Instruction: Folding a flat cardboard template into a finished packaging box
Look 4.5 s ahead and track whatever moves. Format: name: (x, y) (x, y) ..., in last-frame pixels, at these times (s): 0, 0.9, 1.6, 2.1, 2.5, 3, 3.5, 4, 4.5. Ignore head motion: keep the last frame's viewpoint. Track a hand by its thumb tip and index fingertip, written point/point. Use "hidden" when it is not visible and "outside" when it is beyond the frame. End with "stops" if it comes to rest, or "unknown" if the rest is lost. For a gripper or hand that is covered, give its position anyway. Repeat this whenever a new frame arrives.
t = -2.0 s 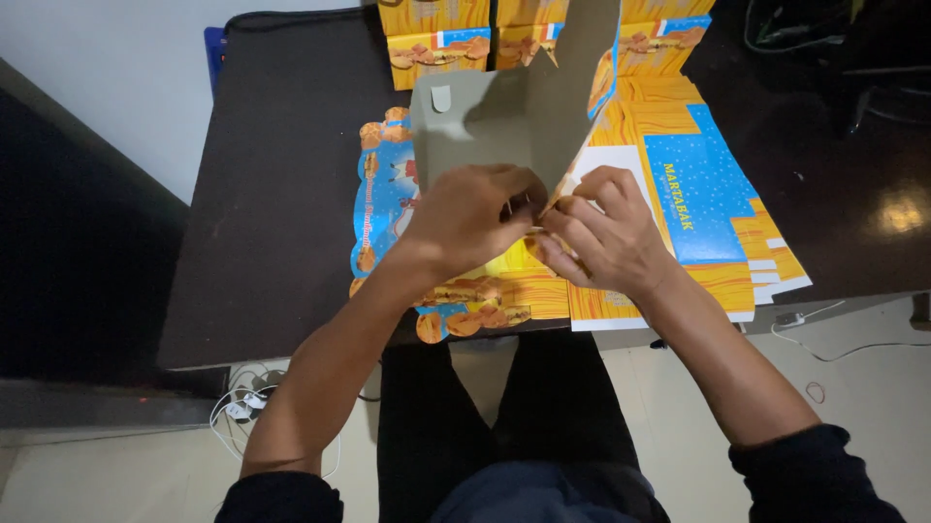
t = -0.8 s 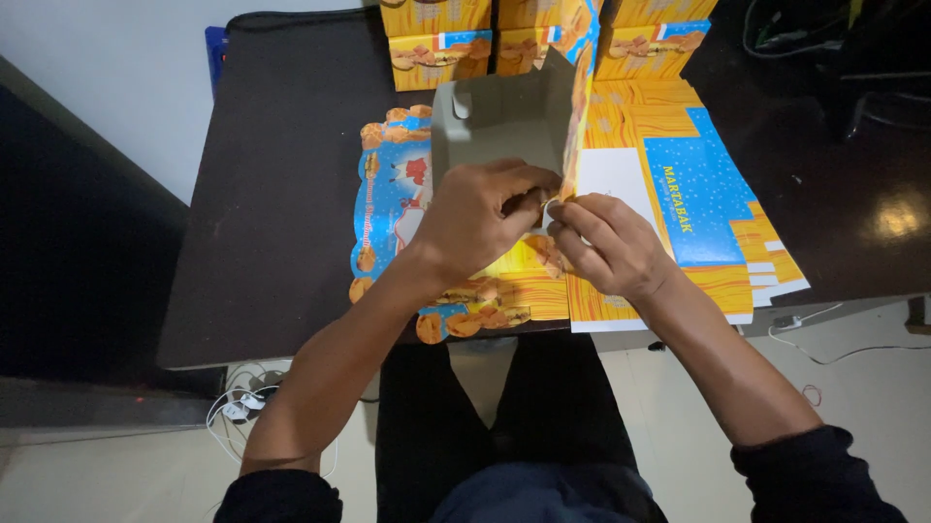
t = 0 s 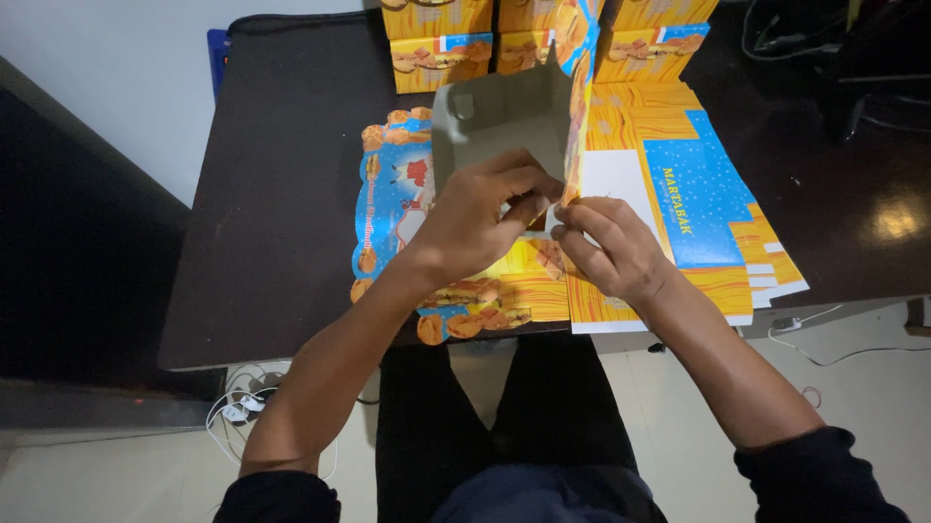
yellow and blue cardboard martabak box: (527, 128) (532, 124) (627, 124) (609, 152) (574, 100) (535, 111) (558, 119) (558, 119) (561, 110)
left hand: (544, 201)/(560, 199) (560, 230)/(559, 205) (542, 219)/(532, 226) (550, 232)/(529, 151) (485, 119)/(392, 58) (490, 132)/(432, 69) (559, 222)/(608, 209) (523, 212)/(559, 199) (534, 196)/(535, 170)
right hand: (550, 234)/(553, 229) (561, 221)/(582, 218) (677, 196)/(714, 176) (732, 148)/(774, 112) (670, 152)/(715, 133) (557, 216)/(553, 170) (576, 234)/(606, 158) (568, 195)/(569, 184) (606, 173)/(598, 187)

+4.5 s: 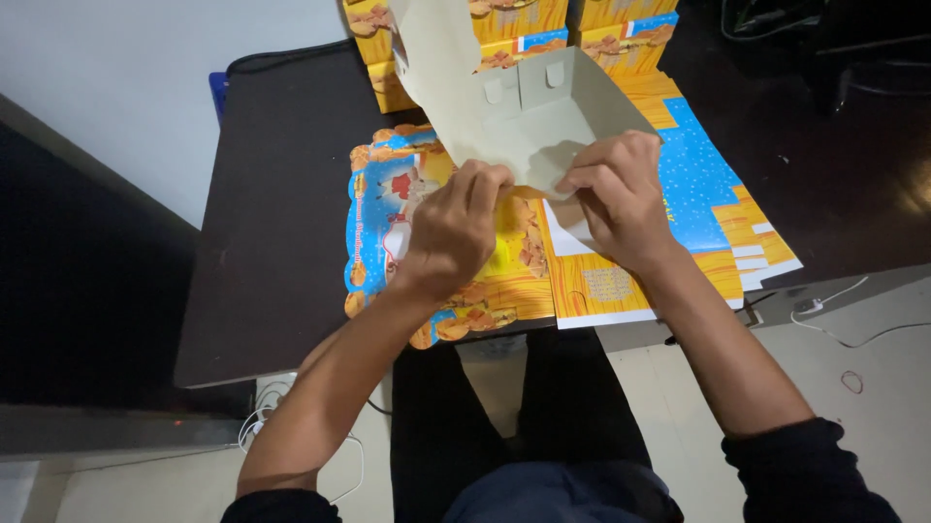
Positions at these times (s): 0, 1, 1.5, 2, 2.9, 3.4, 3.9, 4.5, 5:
yellow and blue cardboard martabak box: (524, 116) (514, 118) (546, 120) (549, 107) (548, 106) (559, 109) (562, 104) (563, 106) (566, 114)
left hand: (511, 201)/(507, 176) (507, 191)/(513, 186) (518, 195)/(542, 178) (532, 190)/(550, 178) (540, 184)/(544, 173) (531, 217)/(558, 189) (515, 190)/(547, 182) (530, 218)/(554, 192) (542, 191)/(576, 169)
right hand: (570, 173)/(565, 187) (527, 230)/(534, 209) (535, 206)/(537, 214) (542, 195)/(546, 205) (547, 194)/(541, 204) (562, 189)/(559, 205) (561, 187)/(571, 189) (548, 191)/(571, 194) (551, 205)/(580, 183)

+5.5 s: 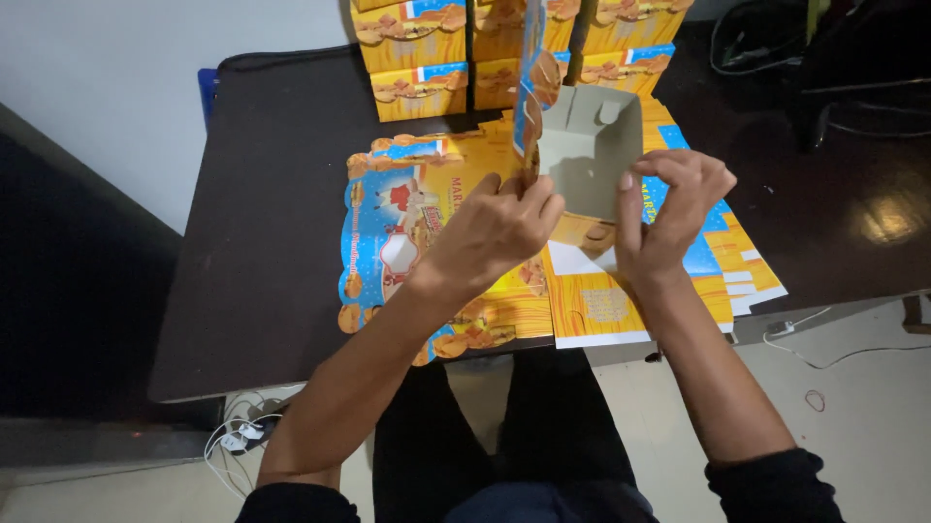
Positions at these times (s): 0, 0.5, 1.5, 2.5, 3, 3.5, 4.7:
yellow and blue cardboard martabak box: (575, 153) (594, 162) (559, 166) (546, 162) (542, 166) (556, 183) (515, 153)
left hand: (524, 202)/(538, 211) (518, 212)/(537, 221) (460, 144)/(505, 97) (453, 124)/(434, 74) (462, 117)/(453, 70) (445, 128)/(490, 92) (408, 48)/(434, 87)
right hand: (628, 173)/(634, 170) (692, 149)/(692, 147) (662, 142)/(666, 142) (600, 164)/(588, 151) (641, 167)/(592, 136) (635, 148)/(621, 172) (642, 41)/(611, 56)

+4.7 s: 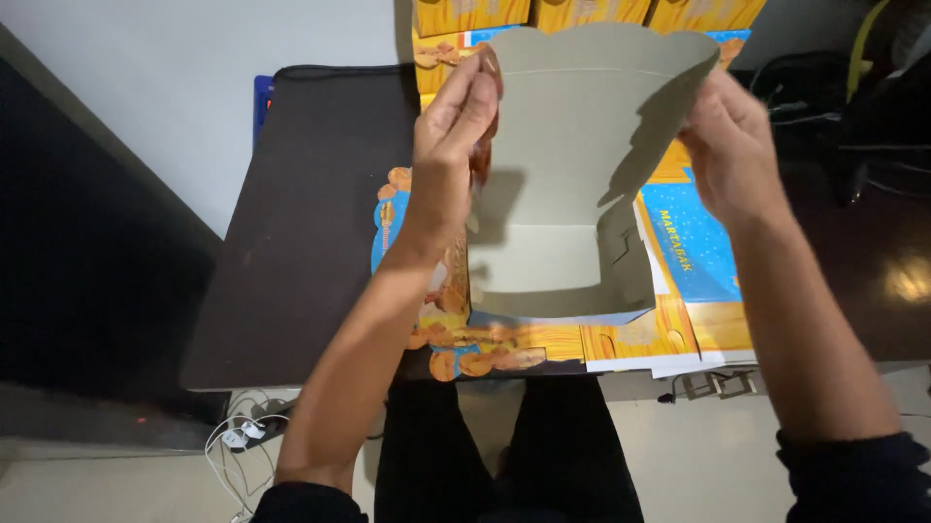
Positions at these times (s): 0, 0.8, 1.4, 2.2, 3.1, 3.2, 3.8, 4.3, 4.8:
yellow and blue cardboard martabak box: (564, 182) (568, 165) (553, 170) (545, 154) (581, 153) (583, 158) (568, 155) (550, 151) (544, 148)
left hand: (483, 77)/(499, 113) (817, 402)/(806, 401) (845, 432)/(836, 422) (819, 414)/(807, 421) (691, 35)/(668, 46) (675, 36)/(648, 54) (641, 67)/(624, 75) (653, 87)/(642, 92) (657, 74)/(649, 83)
right hand: (697, 87)/(663, 98) (691, 62)/(682, 95) (643, 83)/(667, 55) (644, 84)/(666, 53) (696, 68)/(719, 37) (687, 68)/(718, 54) (696, 85)/(678, 69) (675, 83)/(689, 70) (677, 75)/(689, 73)

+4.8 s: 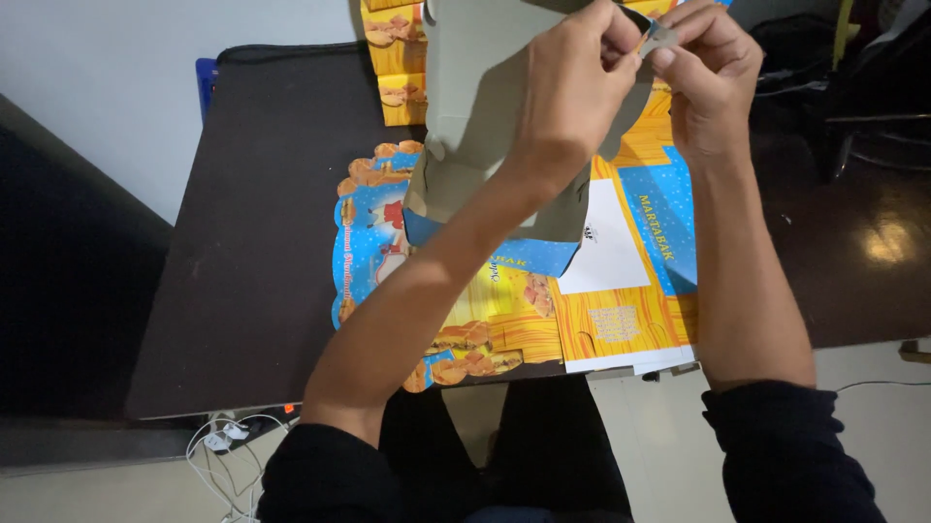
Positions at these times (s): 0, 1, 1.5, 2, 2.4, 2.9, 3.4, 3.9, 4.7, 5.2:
yellow and blue cardboard martabak box: (512, 138) (512, 136) (510, 134) (511, 133) (510, 135) (514, 136) (516, 137) (546, 129) (609, 188) (606, 195)
left hand: (633, 51)/(624, 62) (638, 53)/(640, 38) (631, 59)/(639, 33) (635, 36)/(629, 40) (642, 51)/(626, 51) (632, 53)/(627, 49) (647, 41)/(636, 61) (688, 28)/(648, 46) (676, 145)/(634, 142) (652, 137)/(606, 122)
right hand: (656, 51)/(668, 48) (653, 43)/(665, 48) (645, 36)/(651, 47) (644, 38)/(655, 48) (659, 50)/(668, 21) (629, 89)/(653, 8) (616, 80)/(633, 1) (665, 30)/outside (672, 41)/(684, 28) (650, 39)/outside

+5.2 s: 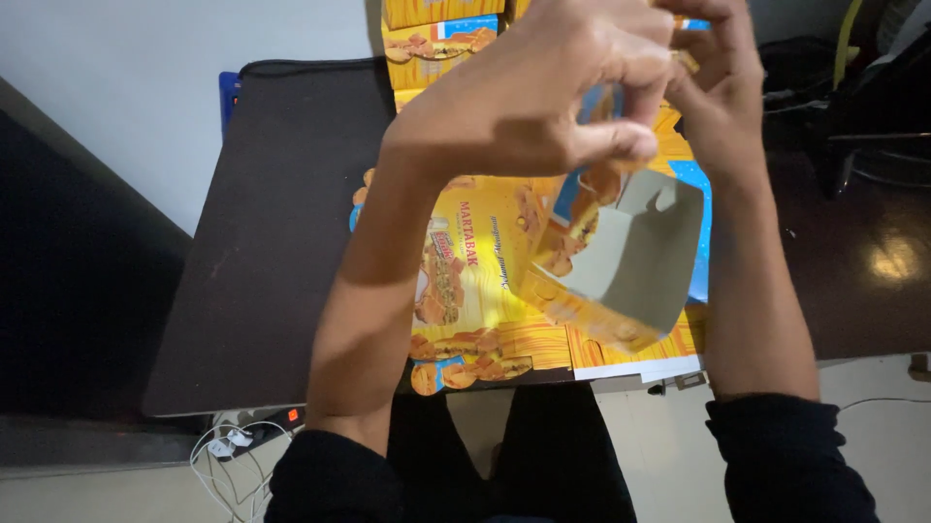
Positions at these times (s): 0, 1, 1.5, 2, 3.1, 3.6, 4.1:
yellow and blue cardboard martabak box: (614, 203) (474, 153) (469, 160) (464, 154) (465, 144) (496, 139) (536, 123)
left hand: (659, 147)/(615, 133) (606, 47)/(567, 68) (569, 90)/(533, 90) (580, 90)/(595, 94) (564, 107)/(571, 61) (580, 73)/(530, 65) (514, 52)/(473, 47)
right hand: (656, 58)/(679, 16) (595, 106)/(610, 99) (590, 112)/(610, 114) (585, 111)/(604, 109) (588, 114)/(578, 85) (575, 115)/(601, 42) (621, 103)/(649, 71)

